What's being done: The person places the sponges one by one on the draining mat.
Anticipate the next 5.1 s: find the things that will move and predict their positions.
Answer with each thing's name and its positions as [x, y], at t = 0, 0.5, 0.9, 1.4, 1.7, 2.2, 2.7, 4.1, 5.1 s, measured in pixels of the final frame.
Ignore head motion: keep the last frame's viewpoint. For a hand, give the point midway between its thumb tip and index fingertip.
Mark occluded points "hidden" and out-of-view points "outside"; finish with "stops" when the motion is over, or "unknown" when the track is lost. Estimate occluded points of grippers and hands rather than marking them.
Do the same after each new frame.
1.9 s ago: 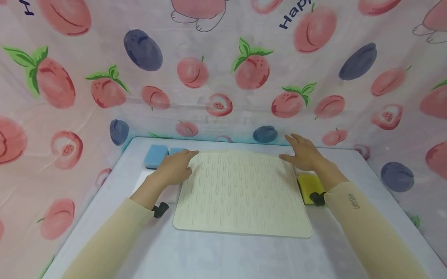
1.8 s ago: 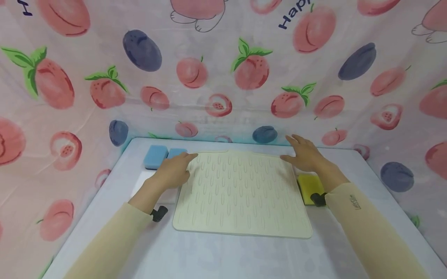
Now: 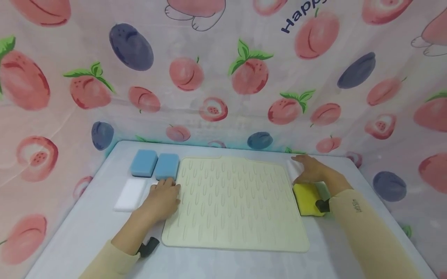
white sponge: [296, 169] [296, 169] [295, 169] [295, 168] [294, 167] [294, 167] [292, 166] [283, 169] [275, 171]
right hand: [293, 170] [291, 170] [291, 170] [291, 169] [291, 169] [290, 168] [288, 168] [279, 169] [271, 171]

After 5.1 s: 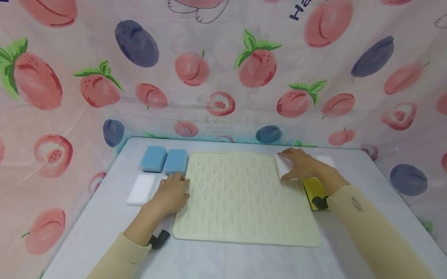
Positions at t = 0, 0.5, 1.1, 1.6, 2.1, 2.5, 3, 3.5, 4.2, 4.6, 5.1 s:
right hand: [280, 166] [277, 167] [277, 168] [277, 168] [281, 168] [286, 170] [294, 173] [302, 178] [309, 191] stops

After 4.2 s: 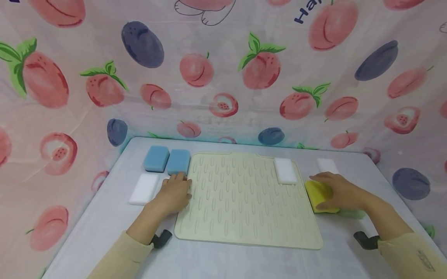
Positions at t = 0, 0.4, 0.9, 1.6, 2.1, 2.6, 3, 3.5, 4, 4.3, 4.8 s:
yellow scouring sponge: [322, 196] [321, 196] [319, 196] [319, 194] [316, 194] [311, 195] [307, 197] [300, 198] [296, 200] [294, 200] [293, 200]
right hand: [311, 193] [311, 196] [309, 196] [309, 193] [305, 194] [300, 195] [296, 197] [290, 197] [286, 198] stops

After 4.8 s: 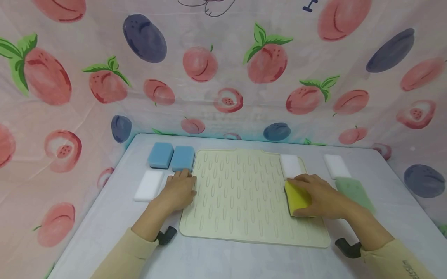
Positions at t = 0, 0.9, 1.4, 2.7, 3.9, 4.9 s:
right hand: [289, 197] [288, 197] [290, 197] [317, 189] [340, 194] [342, 196]

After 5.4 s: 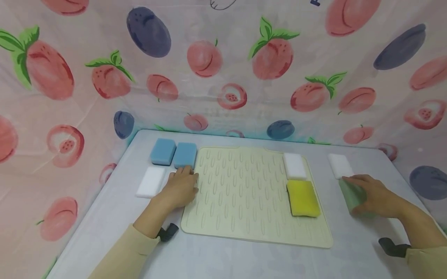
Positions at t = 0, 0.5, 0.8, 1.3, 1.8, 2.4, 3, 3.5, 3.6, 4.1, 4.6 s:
green sponge: [354, 195] [353, 195] [352, 193] [347, 188] [339, 182] [329, 174] [317, 167] [305, 162] [303, 162] [294, 160] [284, 161]
right hand: [347, 196] [345, 194] [343, 193] [336, 188] [327, 182] [318, 174] [307, 167] [295, 162] [294, 161] [285, 159] [276, 159]

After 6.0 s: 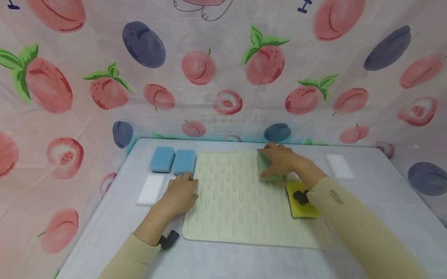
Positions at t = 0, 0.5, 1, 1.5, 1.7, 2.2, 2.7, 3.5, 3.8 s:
right hand: [260, 162] [258, 163] [258, 164] [258, 164] [259, 164] [263, 164] [270, 163] [290, 160] [298, 159]

